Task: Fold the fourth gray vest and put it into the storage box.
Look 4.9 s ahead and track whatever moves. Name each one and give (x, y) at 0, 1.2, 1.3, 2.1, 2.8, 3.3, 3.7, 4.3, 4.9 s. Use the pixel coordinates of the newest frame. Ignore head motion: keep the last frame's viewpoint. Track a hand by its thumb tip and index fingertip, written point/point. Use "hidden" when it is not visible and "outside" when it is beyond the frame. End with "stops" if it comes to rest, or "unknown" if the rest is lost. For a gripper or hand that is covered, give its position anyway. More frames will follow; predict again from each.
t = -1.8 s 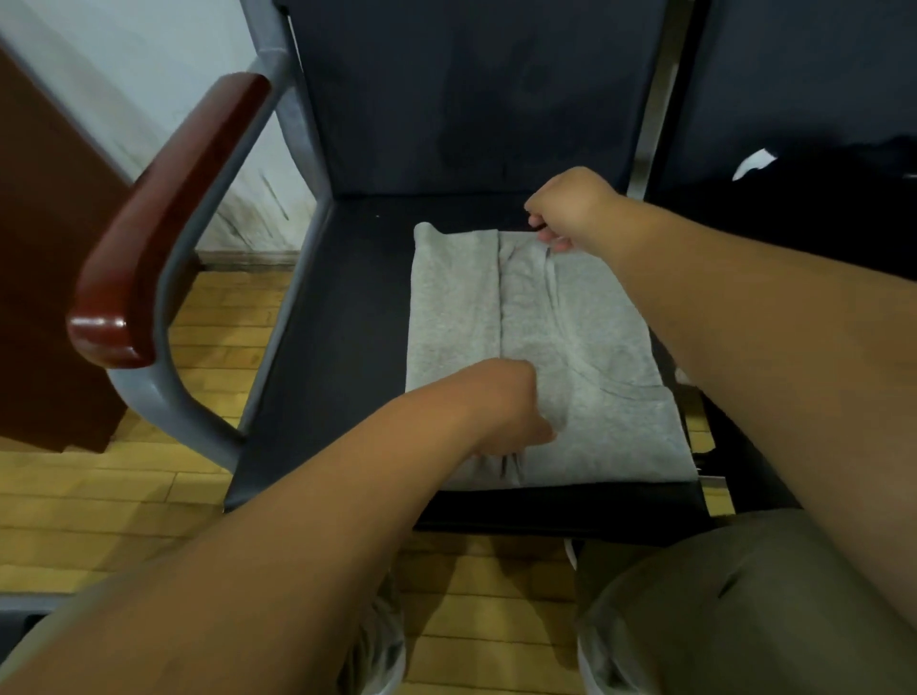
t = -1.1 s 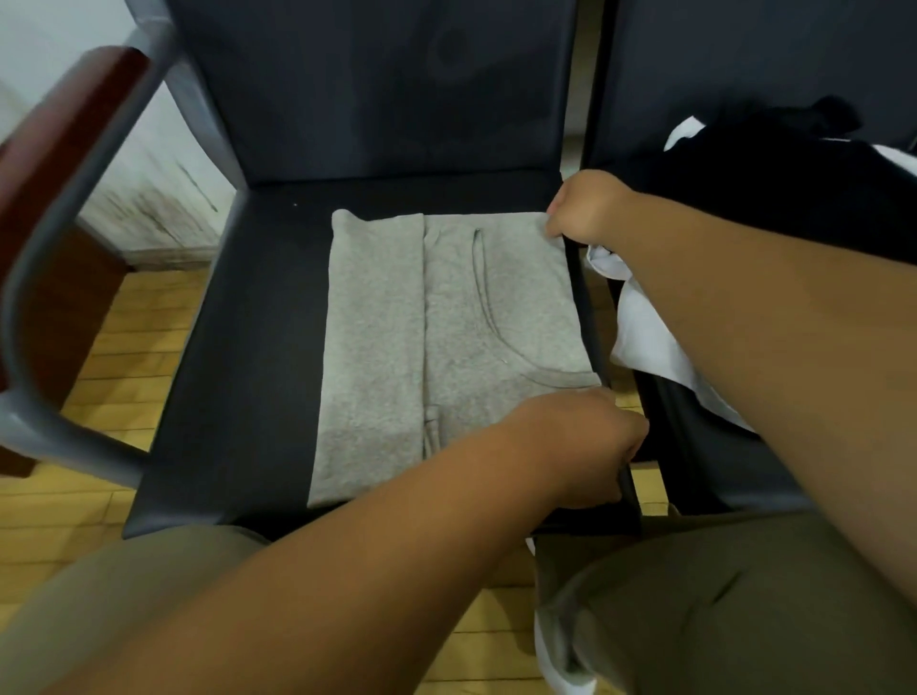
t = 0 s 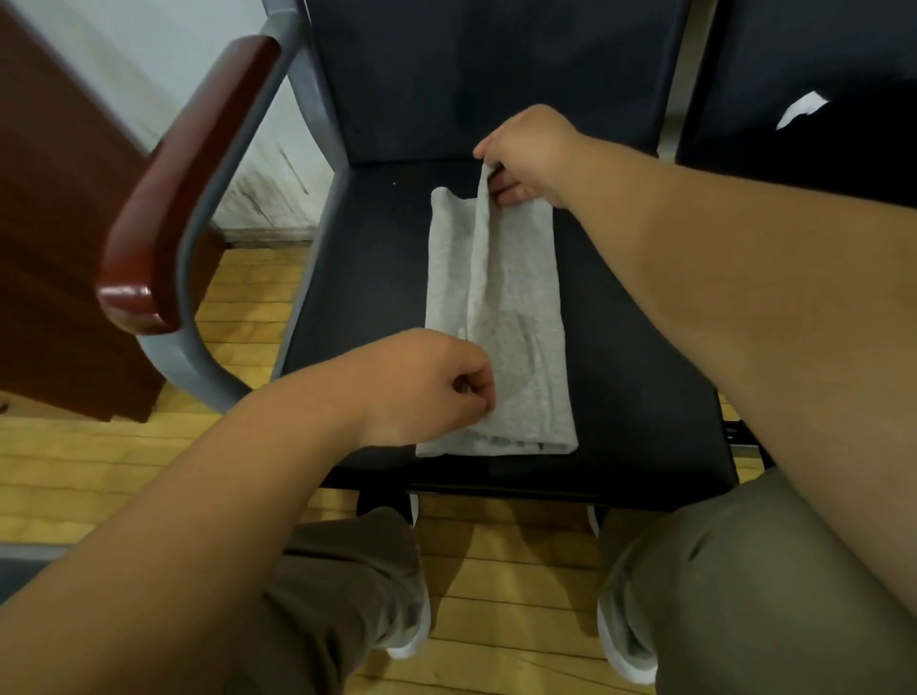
gray vest: (504, 318) (484, 333) (484, 333) (481, 354) (480, 282) (482, 284) (484, 288) (486, 275) (368, 331)
left hand: (486, 399)/(493, 407) (433, 388)/(422, 396) (446, 407)/(424, 415) (428, 416)/(442, 423) (421, 226)/(420, 230) (425, 240)/(423, 234) (452, 247)/(417, 252) (445, 257)/(443, 222) (319, 274)/(317, 241)
right hand: (486, 158)/(481, 160) (551, 346)/(556, 340) (549, 379)/(570, 372) (554, 417)/(536, 379) (524, 214)/(513, 202) (510, 225)/(503, 215) (500, 238)/(529, 228) (533, 234)/(521, 203) (400, 257)/(390, 248)

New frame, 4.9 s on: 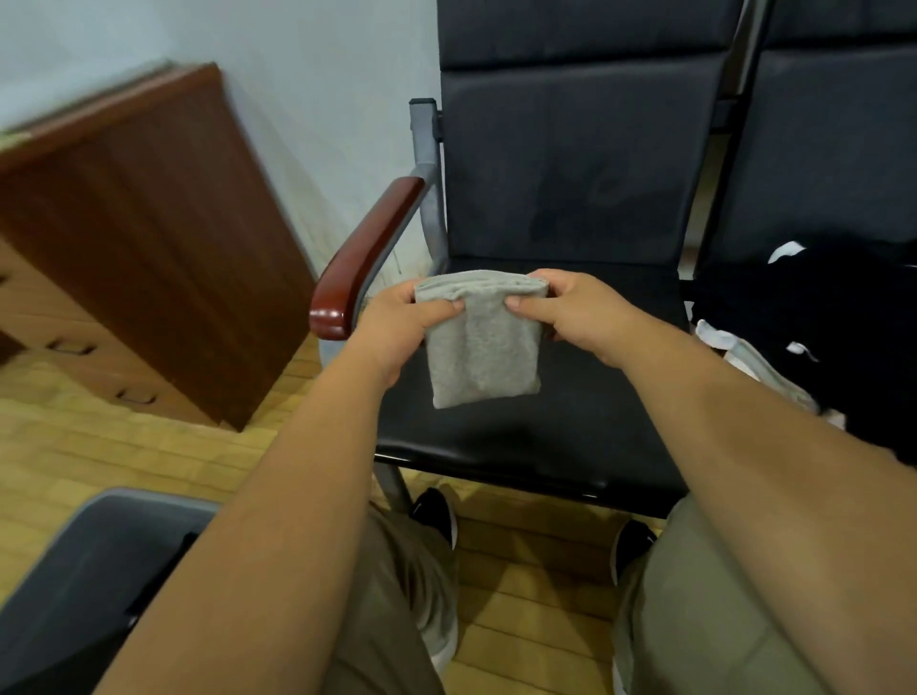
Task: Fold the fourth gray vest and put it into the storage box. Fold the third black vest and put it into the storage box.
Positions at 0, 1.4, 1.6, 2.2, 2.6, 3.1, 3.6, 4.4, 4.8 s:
gray vest: (483, 341) (191, 585) (199, 589) (159, 570) stops
black vest: (845, 330) (845, 330) (845, 330) (845, 330) (845, 330) (845, 330) (845, 330) (845, 330) (914, 353)
left hand: (462, 306)/(459, 291) (114, 616)/(107, 614) (122, 611)/(115, 612) (86, 619)/(71, 629) (104, 602)/(118, 602) (181, 485)/(192, 487) (423, 334)/(432, 347) (769, 346)/(773, 356) (805, 372)/(808, 385)
right hand: (509, 301)/(504, 297) (176, 535)/(181, 538) (188, 537)/(193, 537) (162, 520)/(171, 526) (181, 523)/(188, 532) (239, 452)/(245, 457) (479, 316)/(468, 331) (846, 342)/(853, 360) (891, 390)/outside

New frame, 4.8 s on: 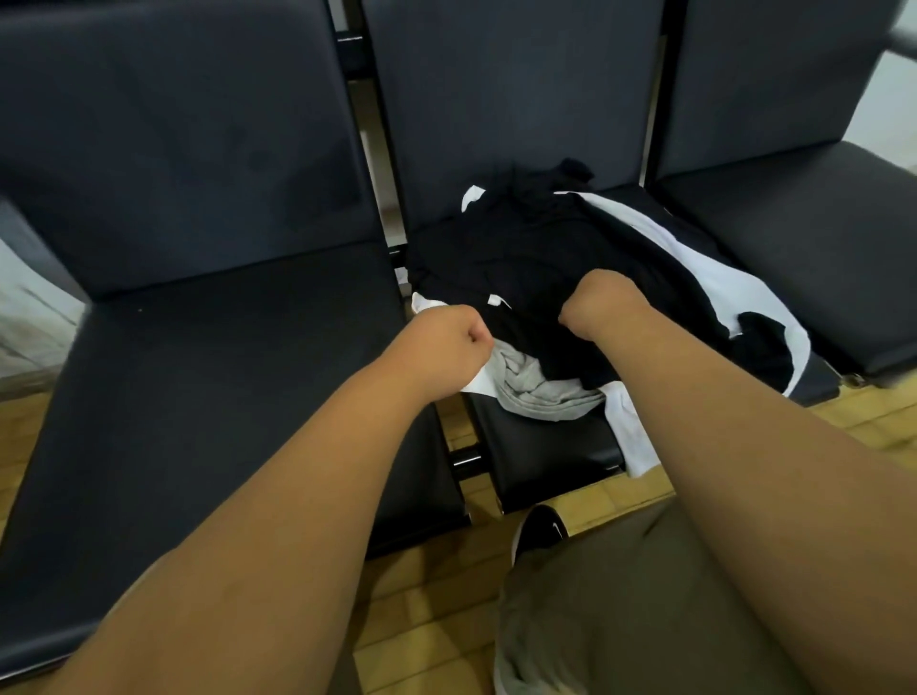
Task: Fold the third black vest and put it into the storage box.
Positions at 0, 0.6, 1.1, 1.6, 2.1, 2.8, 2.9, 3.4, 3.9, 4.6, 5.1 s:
black vest: (580, 272) (543, 339) (397, 421) (225, 397) (101, 515) (49, 588) (45, 596) (121, 531) (195, 536) (281, 514) outside
left hand: (482, 344)/(489, 354) (483, 320)/(475, 245) (409, 309)/(397, 291) (131, 379)/(123, 395) outside (91, 298)/(116, 336) (92, 301)/(120, 338) (169, 426)/(157, 401) (193, 363)/(214, 347) (135, 467)/(142, 443) (57, 414)/(109, 417)
right hand: (565, 320)/(589, 308) (495, 250)/(500, 257) (456, 270)/(448, 263) (301, 205)/(282, 226) (277, 271)/(307, 311) (150, 326)/(148, 343) (131, 330)/(146, 346) (336, 188)/(327, 197) (510, 196)/(502, 209) (534, 203)/(523, 201) (440, 250)/(422, 255)

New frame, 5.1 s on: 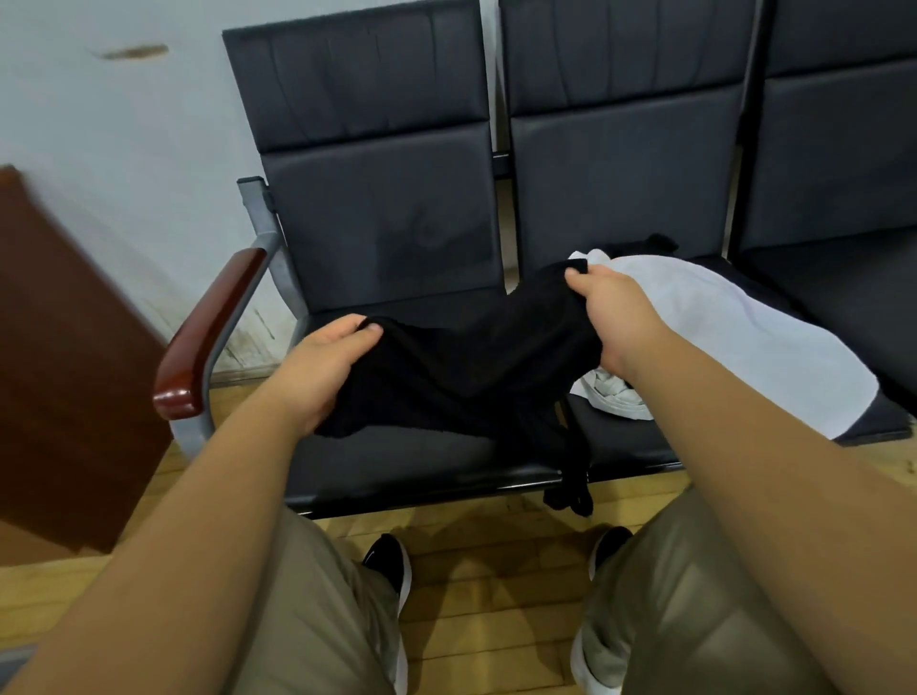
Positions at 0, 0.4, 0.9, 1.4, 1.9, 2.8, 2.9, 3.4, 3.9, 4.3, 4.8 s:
black vest: (487, 380) (489, 368) (469, 365) (384, 382) (371, 385) (416, 405) (414, 401) (428, 415) (421, 412) stops
left hand: (380, 331)/(390, 341) (368, 247)/(378, 249) (66, 301)/(59, 267) outside outside/(4, 181) (267, 280)/(263, 289) (277, 278)/(271, 286) (312, 311)/(304, 325) (320, 332)/(298, 340) (312, 394)/(294, 400) (323, 453)/(306, 464)
right hand: (567, 271)/(555, 275) (597, 121)/(581, 143) outside outside/(673, 29) (627, 99)/(650, 78) (519, 258)/(525, 255) (513, 263)/(515, 263) (499, 282)/(504, 288) (493, 299)/(512, 294) (509, 372)/(519, 369) (516, 428)/(530, 431)

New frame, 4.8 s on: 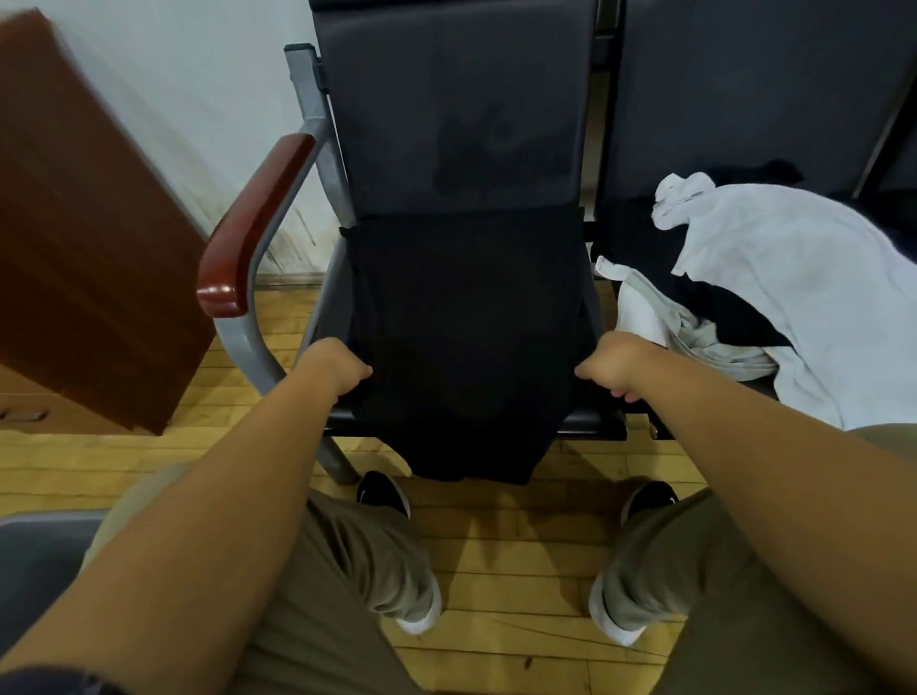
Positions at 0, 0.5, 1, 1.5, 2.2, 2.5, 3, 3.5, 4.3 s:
black vest: (470, 344) (469, 346) (466, 348) (464, 350) (465, 350) (463, 353) (463, 353) (459, 367) (456, 353)
left hand: (369, 371)/(350, 380) (358, 366)/(356, 359) (343, 367)/(316, 376) (326, 369)/(303, 368) (331, 374)/(317, 377) (412, 432)/(415, 447) (398, 472)/(397, 463) (413, 502)/(404, 493) (381, 402)/(367, 405)
right hand: (583, 371)/(598, 376) (590, 364)/(585, 360) (589, 350)/(600, 358) (594, 366)/(610, 365) (602, 367)/(617, 373) (529, 426)/(543, 445) (519, 464)/(526, 465) (507, 495)/(519, 478) (528, 402)/(528, 396)

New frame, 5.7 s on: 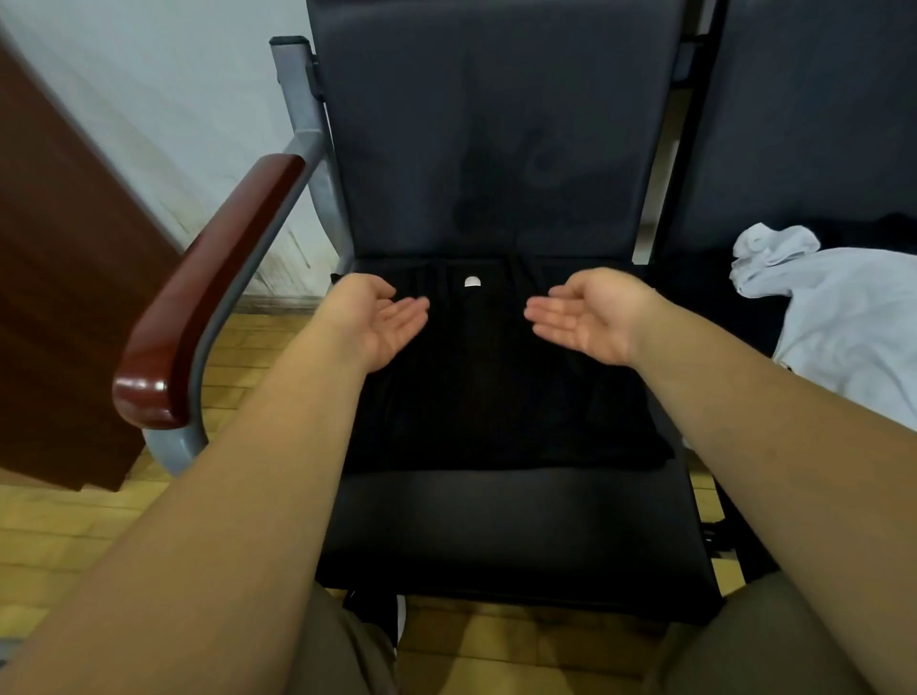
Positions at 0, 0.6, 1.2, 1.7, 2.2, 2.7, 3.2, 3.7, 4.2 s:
black vest: (487, 370) (487, 370) (493, 369) (490, 366) (482, 406) (467, 420) stops
left hand: (397, 298)/(402, 303) (375, 415)/(369, 410) (357, 382)/(353, 383) (380, 465)/(391, 440) (336, 506)/(347, 506) (331, 481)/(314, 483) (299, 490)/(275, 492) (317, 489)/(292, 503) (318, 483)/(315, 473)
right hand: (561, 299)/(551, 298) (610, 407)/(620, 394) (625, 362)/(643, 381) (600, 480)/(588, 444) (618, 506)/(608, 504) (512, 436)/(508, 449) (394, 389)/(392, 408) (315, 357)/(318, 340) (347, 303)/(355, 293)

